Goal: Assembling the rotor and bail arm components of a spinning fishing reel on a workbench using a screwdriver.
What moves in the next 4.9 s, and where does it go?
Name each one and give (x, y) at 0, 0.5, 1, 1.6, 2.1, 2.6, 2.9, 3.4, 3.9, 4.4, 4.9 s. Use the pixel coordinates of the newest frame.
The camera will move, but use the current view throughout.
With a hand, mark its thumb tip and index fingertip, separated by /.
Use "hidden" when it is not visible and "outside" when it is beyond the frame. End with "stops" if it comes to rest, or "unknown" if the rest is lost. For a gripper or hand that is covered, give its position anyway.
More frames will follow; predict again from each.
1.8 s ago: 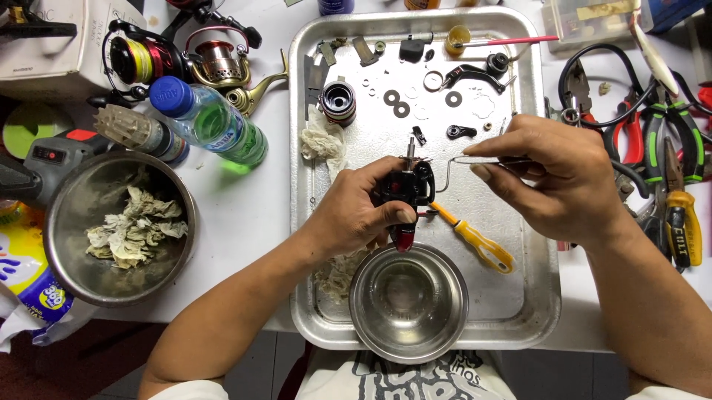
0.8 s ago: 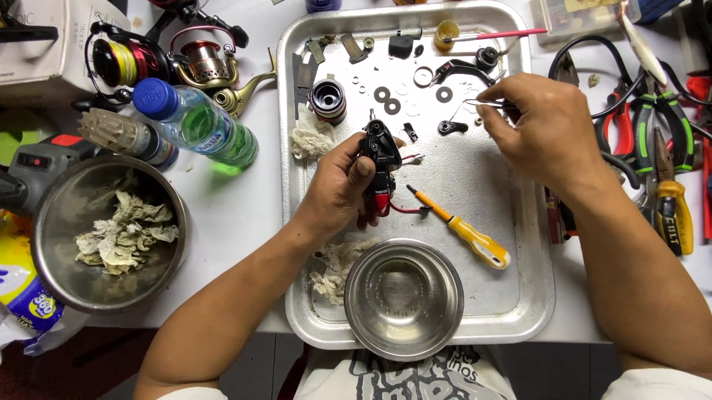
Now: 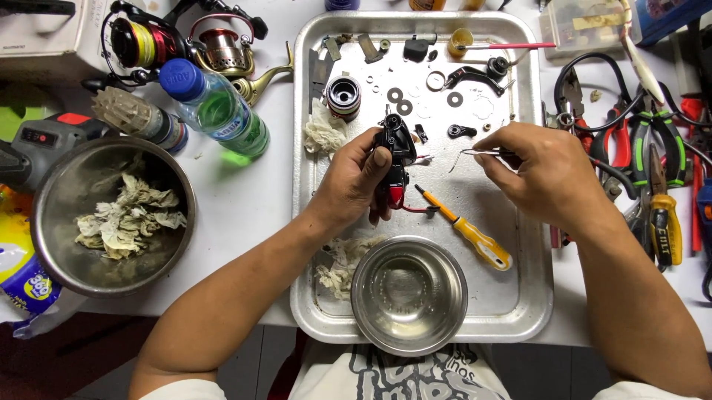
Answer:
black and red spinning reel body: (396, 158) (398, 162) (396, 162) (401, 162) (410, 170) (408, 177) (404, 183) (399, 166) (393, 153) (373, 155) (369, 157)
yellow screwdriver: (468, 231) (468, 231) (468, 231) (468, 231) (468, 231) (468, 231) (468, 231) (468, 231) (464, 228) (489, 191) (474, 196)
metal tweezers: (489, 153) (487, 175) (504, 153) (523, 134) (507, 134) (489, 144) (491, 147) (466, 184) (465, 196) stops
small bent wire pin: (456, 161) (452, 184) (472, 158) (472, 151) stops
left hand: (383, 155)/(408, 154) (387, 162)/(405, 160) (388, 158)/(407, 153) (391, 160)/(410, 155) (425, 193)/(420, 165) (425, 195)/(425, 145) (422, 202)/(409, 117) (410, 185)/(409, 120) (396, 174)/(403, 126) (351, 147)/(390, 120) (347, 130)/(393, 113)
right hand: (479, 159)/(478, 148) (478, 180)/(474, 171) (495, 156)/(496, 147) (504, 136)/(512, 126) (492, 140)/(495, 120) (483, 148)/(480, 140) (477, 154)/(476, 145) (464, 188)/(464, 175) (452, 244)/(489, 229) (490, 202)/(484, 192) (476, 205)/(459, 185)

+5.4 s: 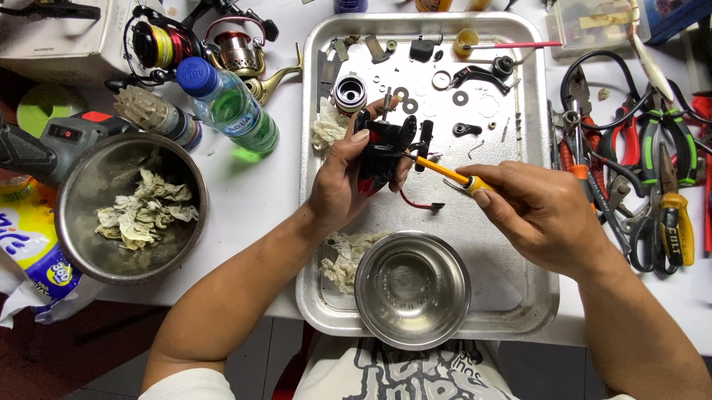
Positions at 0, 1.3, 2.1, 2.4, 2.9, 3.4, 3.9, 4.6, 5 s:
black and red spinning reel body: (382, 153) (387, 149) (373, 135) (380, 140) (380, 143) (375, 137) stops
left hand: (363, 136)/(394, 102) (408, 163)/(398, 115) (388, 143)/(383, 107) (397, 158)/(385, 104) (402, 160)/(390, 108) (392, 149)/(383, 106) stops
right hand: (477, 195)/(462, 170) (473, 211)/(459, 180) (464, 207)/(462, 162) (494, 186)/(469, 176) (481, 203)/(466, 185) (470, 205)/(481, 160) (477, 188)/(455, 183) (467, 204)/(475, 169) (479, 189)/(451, 192)

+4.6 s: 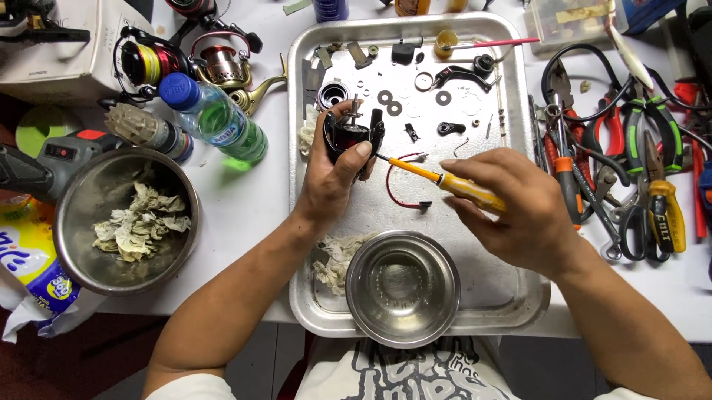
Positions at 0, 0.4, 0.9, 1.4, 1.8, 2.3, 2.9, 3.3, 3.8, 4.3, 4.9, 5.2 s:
black and red spinning reel body: (349, 137) (352, 139) (352, 140) (354, 141) (354, 142) (353, 158) (356, 159) (355, 160) (352, 148) (355, 143) stops
yellow screwdriver: (452, 183) (451, 189) (448, 176) (448, 191) (452, 186) (484, 160) (455, 185) (456, 185) (453, 186) (454, 183) (460, 193) (461, 187)
left hand: (366, 146)/(358, 108) (366, 151)/(356, 109) (368, 150)/(358, 115) (370, 154)/(360, 111) (369, 153)/(361, 118) (339, 132)/(380, 111) (350, 144)/(374, 107) (351, 147)/(373, 105) (357, 148)/(361, 105) (367, 151)/(361, 106) (373, 156)/(366, 105) (372, 155)/(369, 108)
right hand: (445, 200)/(448, 166) (458, 185)/(433, 189) (448, 181)/(433, 167) (441, 206)/(432, 179) (445, 179)/(426, 175) (484, 184)/(480, 139) (460, 210)/(460, 178) (463, 208)/(463, 178) (460, 204)/(459, 181) (466, 192)/(457, 177) (470, 207)/(463, 185) (458, 201)/(465, 181)

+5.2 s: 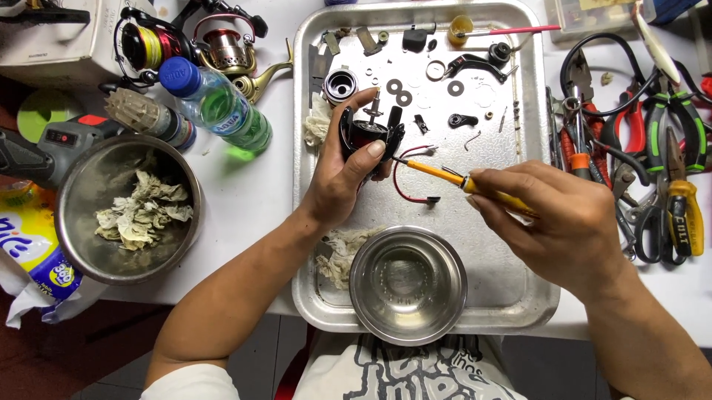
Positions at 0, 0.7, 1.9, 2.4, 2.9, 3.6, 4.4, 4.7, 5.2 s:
black and red spinning reel body: (367, 136) (368, 138) (358, 133) stops
yellow screwdriver: (473, 184) (470, 186) (464, 177) (463, 176) (465, 171) (467, 167) (467, 164) stops
left hand: (379, 148)/(377, 99) (382, 155)/(375, 99) (372, 146)/(364, 95) stops
right hand: (469, 200)/(477, 179) (463, 198)/(467, 181) (510, 179)/(496, 144) (530, 187)/(510, 138) (530, 179)/(514, 143) (516, 194)/(531, 128) (532, 168)/(520, 119) (520, 173)/(542, 109) (535, 156)/(516, 122)

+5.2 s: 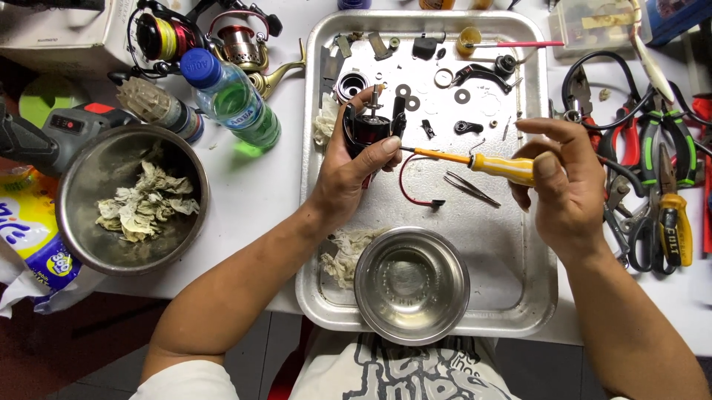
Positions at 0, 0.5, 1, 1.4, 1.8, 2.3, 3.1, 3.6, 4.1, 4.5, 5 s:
black and red spinning reel body: (369, 130) (366, 128) (363, 127) (371, 131) (371, 130) (363, 127) (354, 123) stops
yellow screwdriver: (481, 163) (476, 161) (475, 157) (472, 178) (472, 178) (492, 179) (470, 254) stops
left hand: (392, 146)/(378, 92) (391, 141)/(373, 91) (387, 136)/(368, 88) (397, 148)/(377, 91) (395, 145)/(379, 91) (388, 138)/(372, 88) (376, 131)/(360, 83) (373, 131)/(353, 83) (374, 131)/(358, 82) (375, 128)/(357, 80) (373, 126)/(361, 77)
right hand: (546, 161)/(526, 130) (533, 149)/(510, 130) (500, 185)/(496, 152) (487, 176)/(468, 160) (476, 195)/(471, 159) (499, 190)/(479, 172) (470, 195)/(476, 175) (386, 211)/(404, 195) (381, 189)/(395, 191) (380, 192)/(392, 188) (526, 135)/(543, 123)

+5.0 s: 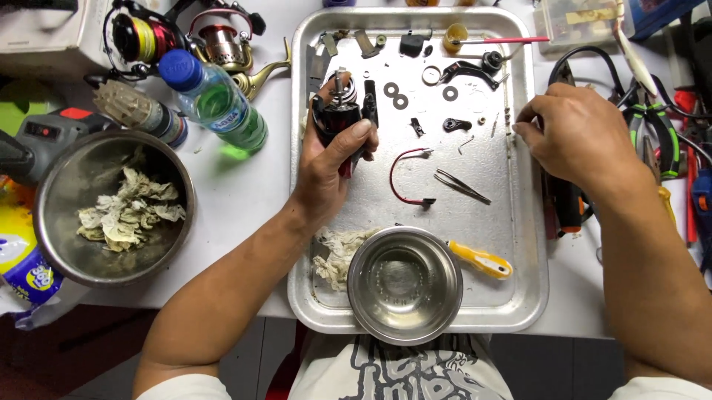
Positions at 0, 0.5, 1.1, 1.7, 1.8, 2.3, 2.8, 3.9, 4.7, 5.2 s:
black and red spinning reel body: (339, 120) (363, 143) (374, 145) (376, 143) (377, 144) (380, 153) (371, 155) (377, 138) (373, 127) (378, 118)
black rotor arm cover: hidden (381, 120) (403, 141) (402, 141) (403, 141) (402, 166) (426, 172) (447, 175) (453, 158) (453, 146)
left hand: (363, 127)/(349, 77) (361, 129)/(375, 86) (384, 164)/(380, 83) (383, 159)/(374, 82) (382, 159)/(379, 84) (378, 145)/(390, 93) (363, 128)/(397, 139) (358, 105)/(411, 133) (349, 91)/(423, 131) (354, 93)/(415, 116)
right hand: (515, 132)/(531, 120) (487, 139)/(495, 136) (397, 169)/(413, 143) (404, 167)/(419, 151) (403, 166)/(419, 150) (405, 176)/(414, 170) (440, 178)/(447, 176) (461, 188)/(465, 183) (465, 172)/(468, 167) (463, 161)/(469, 155)

